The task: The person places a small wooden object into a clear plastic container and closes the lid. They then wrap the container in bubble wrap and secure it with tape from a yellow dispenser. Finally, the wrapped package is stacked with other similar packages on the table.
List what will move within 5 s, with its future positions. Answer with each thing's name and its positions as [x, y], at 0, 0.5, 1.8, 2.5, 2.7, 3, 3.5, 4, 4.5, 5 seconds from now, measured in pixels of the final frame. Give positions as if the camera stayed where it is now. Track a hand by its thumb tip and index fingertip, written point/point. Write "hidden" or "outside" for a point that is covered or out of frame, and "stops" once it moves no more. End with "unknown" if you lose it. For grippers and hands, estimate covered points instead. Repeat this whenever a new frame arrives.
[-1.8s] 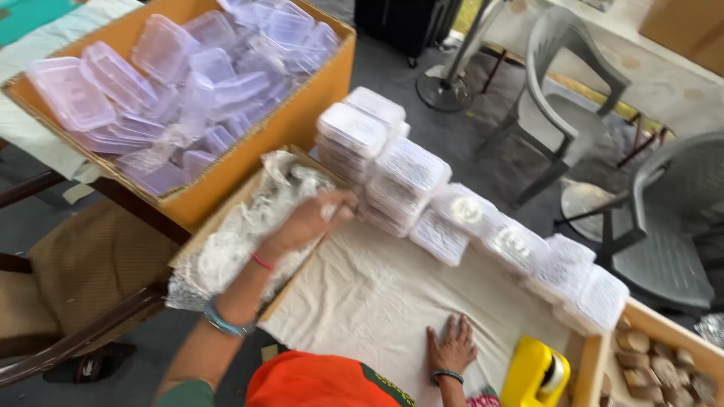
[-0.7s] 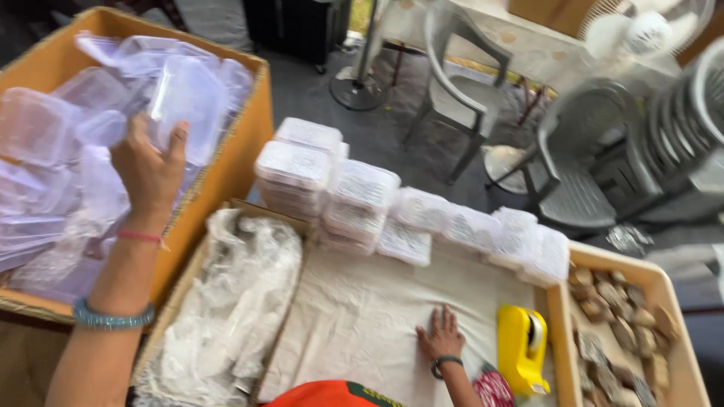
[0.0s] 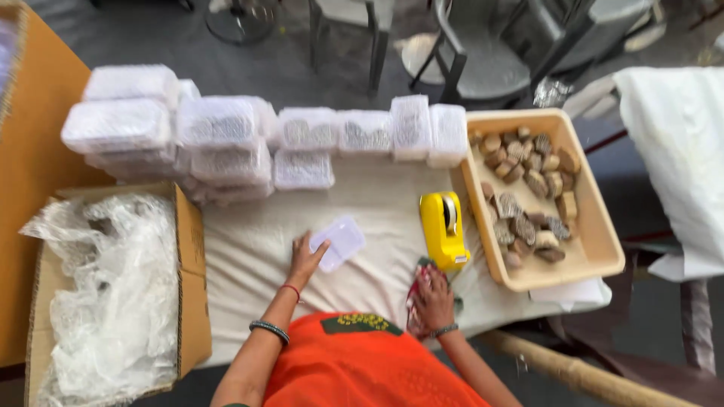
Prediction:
clear plastic hinged container: [338, 242] [344, 222] [349, 244] [341, 246] [337, 244] [355, 252] [338, 246] [316, 236] [311, 222] [328, 216]
red patterned cloth: [425, 294] [327, 236] [364, 260] [364, 260] [364, 260] [364, 260] [364, 260] [379, 234] [345, 233] [347, 248]
left hand: [331, 242]/[310, 227] [328, 262]/[307, 231] [344, 259]/[318, 223] [352, 260]/[319, 218] [352, 261]/[319, 219] [348, 282]/[326, 221] [318, 231]/[326, 243] [294, 229]/[305, 239] [290, 225]/[312, 222] [319, 230]/[323, 216]
right hand: [414, 292]/[418, 269] [326, 254]/[318, 236] [364, 250]/[363, 233] [352, 254]/[351, 237] [349, 254]/[347, 236] [372, 216]/[372, 214] [364, 211]/[365, 202] [384, 247]/[387, 237] [336, 246]/[334, 238] [359, 232]/[358, 224]

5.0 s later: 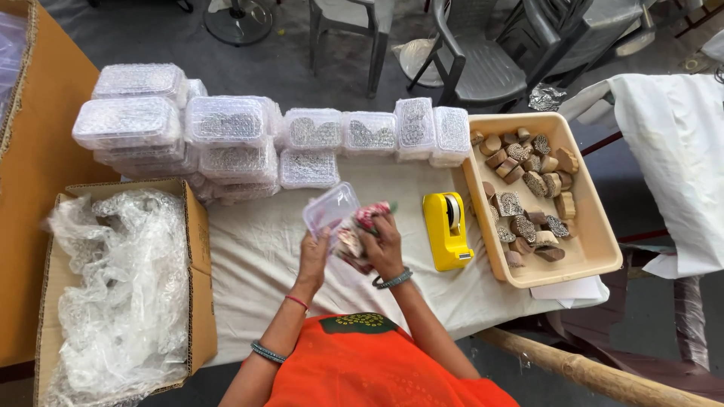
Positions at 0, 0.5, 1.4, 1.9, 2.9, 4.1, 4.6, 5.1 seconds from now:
clear plastic hinged container: [334, 215] [337, 219] [333, 226] [318, 216] [359, 224] [386, 207] [398, 199] [399, 194]
red patterned cloth: [362, 230] [352, 222] [352, 246] [383, 237] [359, 245] [369, 274] [369, 268] [338, 261]
left hand: [324, 228]/[328, 215] [337, 246]/[341, 230] [310, 219]/[317, 217] [285, 217]/[294, 216] [328, 212]/[338, 212] [339, 256]/[328, 238] [359, 279]/[359, 264] [334, 281]/[330, 264]
right hand: [365, 231]/[364, 223] [352, 226]/[350, 207] [339, 226]/[332, 217] [390, 225]/[387, 217] [366, 220]/[340, 211] [405, 219]/[409, 220] [408, 227]/[419, 218] [518, 206]/[520, 200]

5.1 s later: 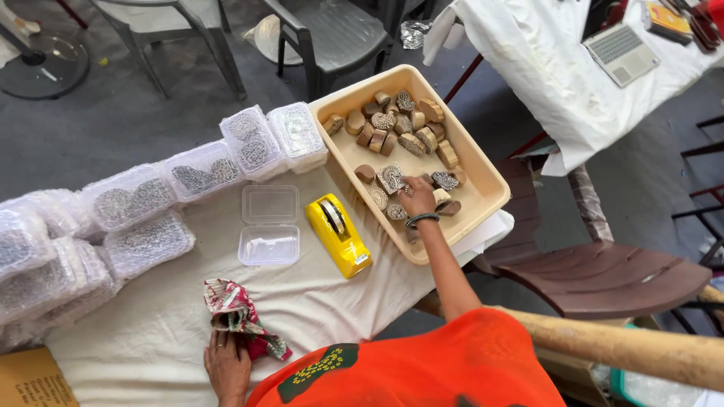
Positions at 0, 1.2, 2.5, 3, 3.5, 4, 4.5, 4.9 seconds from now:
red patterned cloth: [241, 319] [245, 313] [232, 346] [234, 344] [218, 336] [251, 310] [262, 307] [268, 337]
square carved wooden block: [391, 179] [180, 349] [188, 338] [185, 332] [186, 313] [210, 326] [215, 318] [192, 320]
left hand: [242, 344]/[232, 326] [143, 344]/[182, 317] [160, 328]/[187, 316] [152, 337]/[180, 335] [180, 324]/[184, 313] [205, 333]/[189, 308] [206, 326]/[199, 301] [186, 321]/[154, 298]
right hand: [401, 188]/[401, 181] [241, 320]/[226, 300] [198, 315]/[202, 309] [209, 307]/[213, 313] [209, 303]/[209, 295] [237, 275]/[236, 271] [252, 273]/[253, 282] [245, 302]/[253, 312]

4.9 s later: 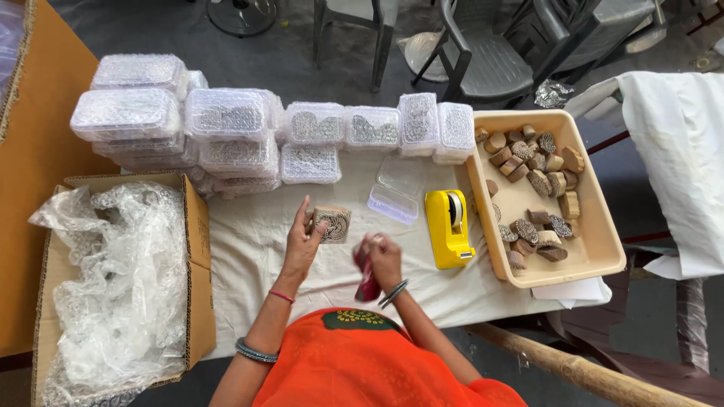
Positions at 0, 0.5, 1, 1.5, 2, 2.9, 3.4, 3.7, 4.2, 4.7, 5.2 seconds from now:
clear plastic hinged container: [397, 189] [397, 189] [397, 189] [397, 189] [397, 189] [374, 187] [345, 194] [346, 194] [346, 196] [357, 187] [360, 182]
red patterned cloth: [365, 271] [358, 246] [350, 271] [343, 256] [402, 275] [399, 258] stops
square carved wooden block: [330, 225] [336, 243] [345, 231] [332, 227] [353, 241] [391, 195] [346, 218] [343, 222] [342, 222] [351, 209] [351, 209]
left hand: [326, 223]/[308, 197] [339, 254]/[327, 214] [330, 241]/[323, 230] [318, 220]/[327, 221] [345, 231]/[348, 226] [358, 231]/[352, 228] [338, 247]/[330, 223] [335, 245]/[328, 220] [337, 245]/[328, 221] [342, 235]/[332, 210] [350, 228]/[337, 208]
right hand: [368, 232]/[368, 244] [361, 212]/[363, 218] [355, 231]/[350, 230] [358, 222]/[356, 218] [370, 264]/[388, 225] [394, 215]/[396, 179] [353, 235]/[347, 203] [352, 238]/[345, 209] [354, 238]/[353, 212] [383, 210]/[381, 198] [385, 201]/[386, 193]

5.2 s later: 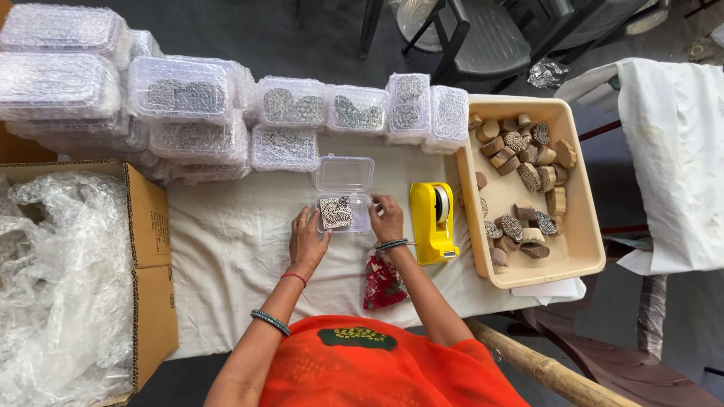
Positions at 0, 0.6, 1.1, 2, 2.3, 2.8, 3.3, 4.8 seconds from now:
clear plastic hinged container: [344, 194] [342, 193] [343, 194] [341, 209] [341, 211] [342, 207] [341, 210] [360, 217]
square carved wooden block: [335, 211] [335, 211] [339, 212] [342, 210] [342, 210] [342, 210] [340, 210] [361, 210]
left hand: [330, 233]/[317, 210] [332, 234]/[319, 212] [336, 235]/[321, 207] [311, 224]/[308, 217] [324, 221]/[311, 214] [332, 235]/[331, 204] [325, 234]/[325, 198] [282, 271]/[276, 250]
right hand: [369, 205]/[372, 196] [348, 216]/[354, 206] [350, 221]/[355, 209] [373, 183]/[375, 182] [359, 231]/[360, 219] [361, 232]/[359, 217] [355, 234]/[359, 189] [355, 232]/[364, 201]

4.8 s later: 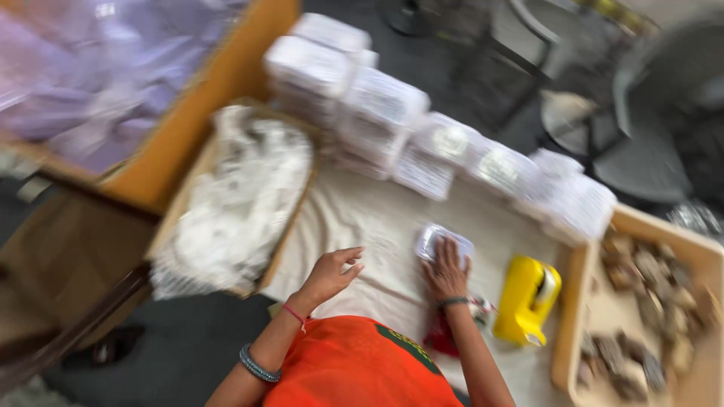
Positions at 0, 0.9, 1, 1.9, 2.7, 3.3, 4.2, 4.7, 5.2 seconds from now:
clear plastic hinged container: [443, 244] [427, 244] stops
square carved wooden block: [441, 242] [426, 244] stops
bubble wrap sheet: hidden [230, 167] [230, 167] [269, 145] [347, 185] [398, 252] [397, 289] [404, 279] [407, 293]
left hand: [359, 265]/[360, 246] [203, 179]/[204, 162] [194, 175]/[196, 157] [246, 173]/[232, 144] [273, 216]/[279, 155] [331, 228]/[331, 176] [403, 242]/[399, 246] [390, 251]/[384, 258] [413, 268]/[411, 241]
right hand: [423, 262]/[441, 238] [378, 257]/[387, 246] [348, 232]/[352, 220] [320, 113]/[318, 121] [400, 147]/[392, 143] [452, 219]/[443, 226] [416, 294]/[477, 281] [463, 259]/[458, 263] [435, 238]/[434, 247]

